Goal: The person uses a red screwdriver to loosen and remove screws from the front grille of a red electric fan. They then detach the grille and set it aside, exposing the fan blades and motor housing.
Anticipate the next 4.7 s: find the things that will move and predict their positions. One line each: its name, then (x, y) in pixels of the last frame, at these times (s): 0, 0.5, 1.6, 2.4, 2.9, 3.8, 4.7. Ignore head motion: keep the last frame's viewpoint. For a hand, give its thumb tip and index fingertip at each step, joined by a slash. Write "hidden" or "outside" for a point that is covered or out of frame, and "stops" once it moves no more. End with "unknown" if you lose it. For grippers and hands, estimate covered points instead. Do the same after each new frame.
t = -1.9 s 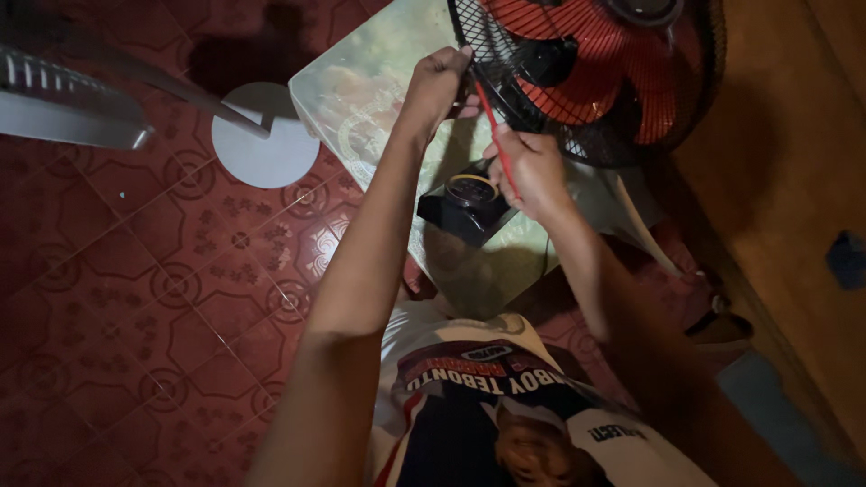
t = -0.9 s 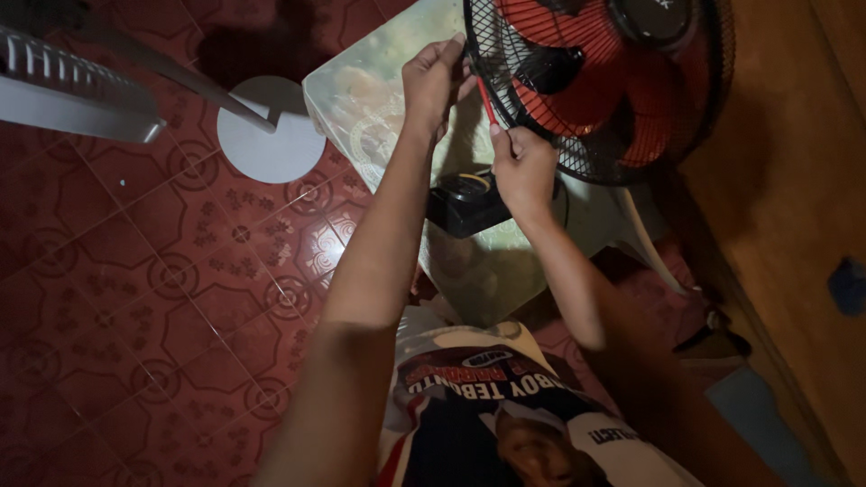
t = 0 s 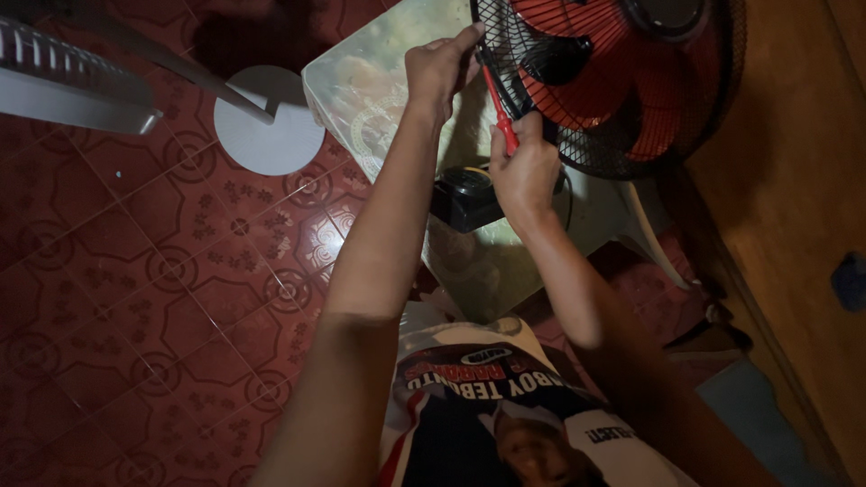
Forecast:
right hand: (495, 127)/(512, 130) (496, 119)/(488, 140) (492, 129)/(514, 125) (492, 114)/(494, 135) (490, 112)/(484, 137) (507, 111)/(494, 142) (500, 110)/(481, 132)

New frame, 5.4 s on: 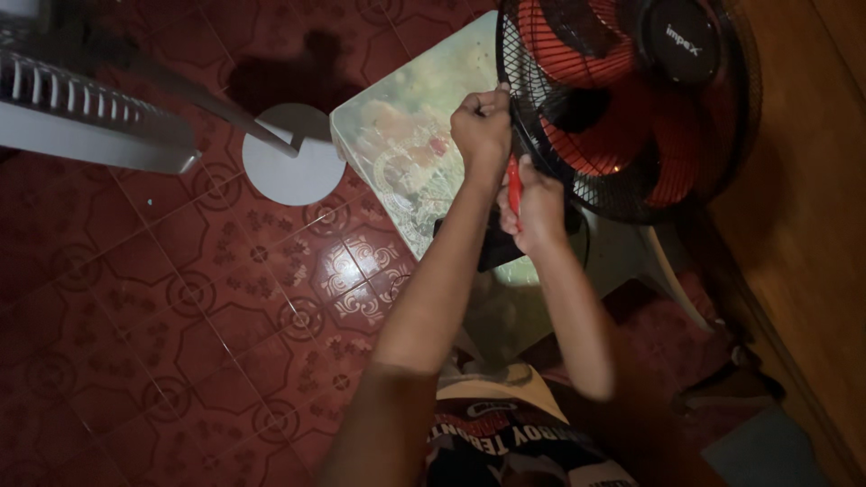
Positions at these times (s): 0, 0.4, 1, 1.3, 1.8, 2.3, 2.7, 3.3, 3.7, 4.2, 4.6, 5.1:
red screwdriver: (513, 176) (513, 166) (516, 158) (513, 156) (508, 163) (518, 161) (510, 164) (526, 159) (511, 161) (525, 160) (515, 164) (524, 158)
right hand: (522, 159)/(509, 183) (504, 173)/(512, 179) (524, 165)/(509, 176) (505, 169)/(515, 183) (520, 163)/(501, 184) (517, 182)/(524, 179) (515, 171)/(501, 183) (527, 180)/(535, 177) (525, 164)/(511, 180) (523, 175)/(532, 174) (525, 166)/(515, 181) (521, 172)/(523, 178)

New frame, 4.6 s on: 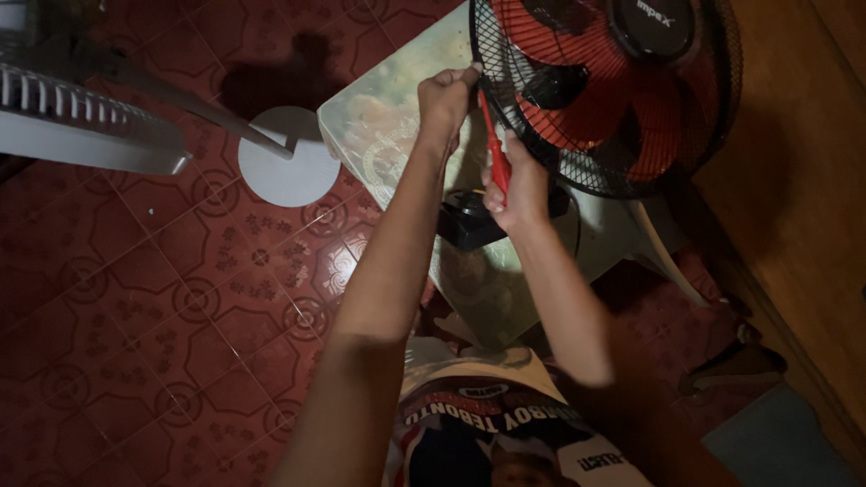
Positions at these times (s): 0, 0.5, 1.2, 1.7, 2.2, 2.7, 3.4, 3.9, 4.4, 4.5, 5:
right hand: (502, 140)/(494, 156) (498, 146)/(502, 153) (502, 154)/(510, 153) (503, 139)/(488, 153) (496, 145)/(496, 153) (485, 149)/(495, 160) (492, 144)/(496, 159) (495, 149)/(482, 163) (483, 149)/(495, 160) (489, 150)/(498, 163) (497, 132)/(486, 157)

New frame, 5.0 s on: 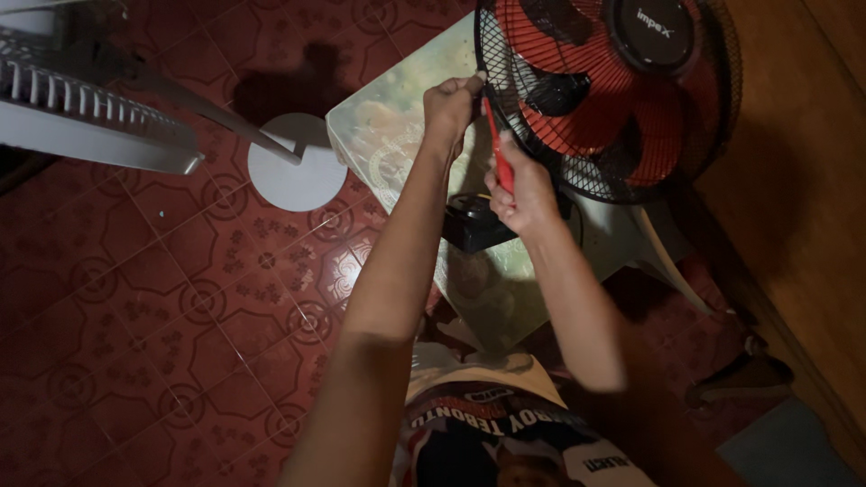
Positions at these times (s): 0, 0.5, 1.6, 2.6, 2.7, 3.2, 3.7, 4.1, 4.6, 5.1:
right hand: (505, 138)/(494, 162) (501, 145)/(493, 166) (493, 153)/(513, 157) (496, 150)/(513, 157) (495, 149)/(511, 159) (496, 141)/(503, 161) (502, 154)/(515, 155) (504, 140)/(505, 143) (498, 154)/(515, 139) (500, 156)/(512, 137)

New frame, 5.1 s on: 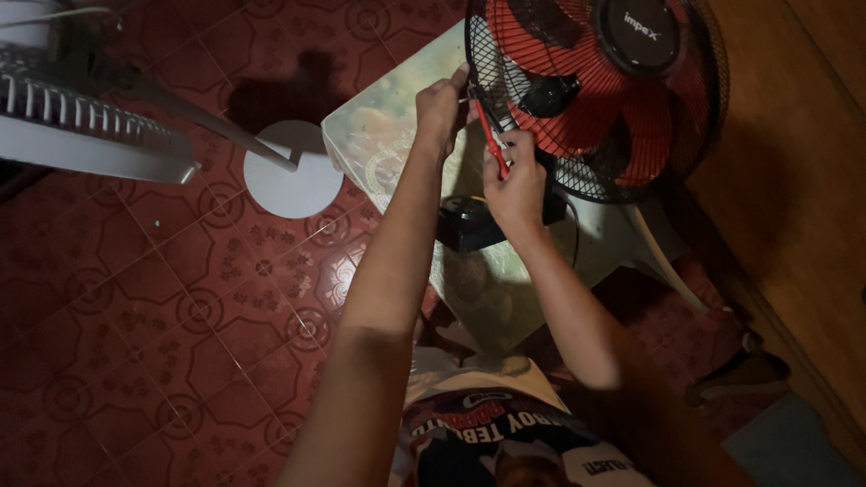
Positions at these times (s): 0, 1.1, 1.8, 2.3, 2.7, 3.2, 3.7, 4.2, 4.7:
red screwdriver: (491, 141) (493, 141) (491, 140) (492, 145) (503, 157) stops
left hand: (465, 63)/(468, 83) (472, 65)/(470, 84) (468, 44)/(464, 60) (476, 52)/(465, 59) (484, 67)/(471, 74) (482, 77)/(473, 84) (481, 85)/(475, 93) (480, 83)/(477, 98) (478, 86)/(479, 100)
right hand: (492, 157)/(504, 138) (494, 158)/(504, 141) (493, 155)/(500, 142) (494, 159)/(504, 147) (506, 172)/(515, 169) (506, 177)/(512, 180) stops

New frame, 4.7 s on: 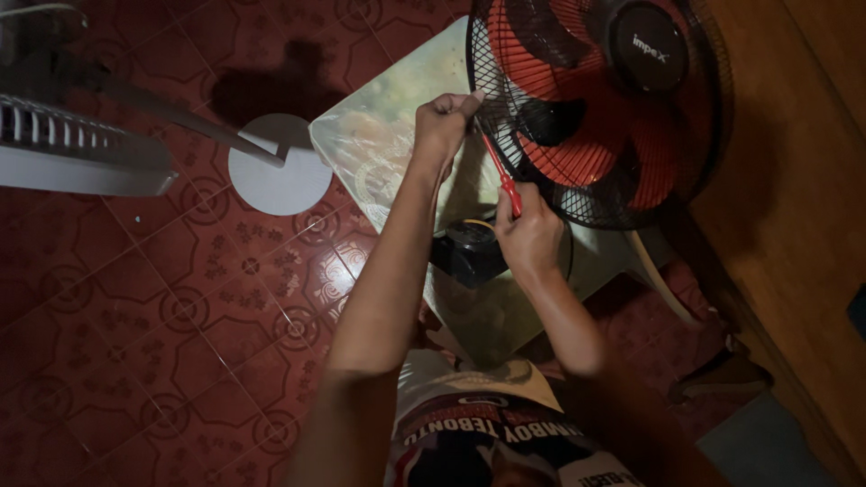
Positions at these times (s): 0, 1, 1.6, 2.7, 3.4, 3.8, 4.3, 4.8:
red screwdriver: (502, 172) (501, 186) (501, 184) (505, 205) (524, 240) (528, 246) (529, 256) (528, 233)
red and black electric fan: (599, 106) (602, 108) (593, 106) (570, 107) (570, 130) (572, 139) (580, 133) (563, 121)
left hand: (479, 92)/(479, 106) (484, 103)/(483, 116) (479, 107)/(479, 117) (477, 130)/(472, 140) (483, 160)/(481, 168) (482, 169)/(481, 174) (483, 171)/(482, 175) (480, 166)/(474, 166)
right hand: (502, 191)/(512, 191) (503, 190)/(497, 220) (498, 197)/(512, 201) (509, 221)/(522, 228) (524, 255)/(545, 251) (533, 260)/(545, 258) (533, 260)/(530, 274) (535, 249)/(553, 249)

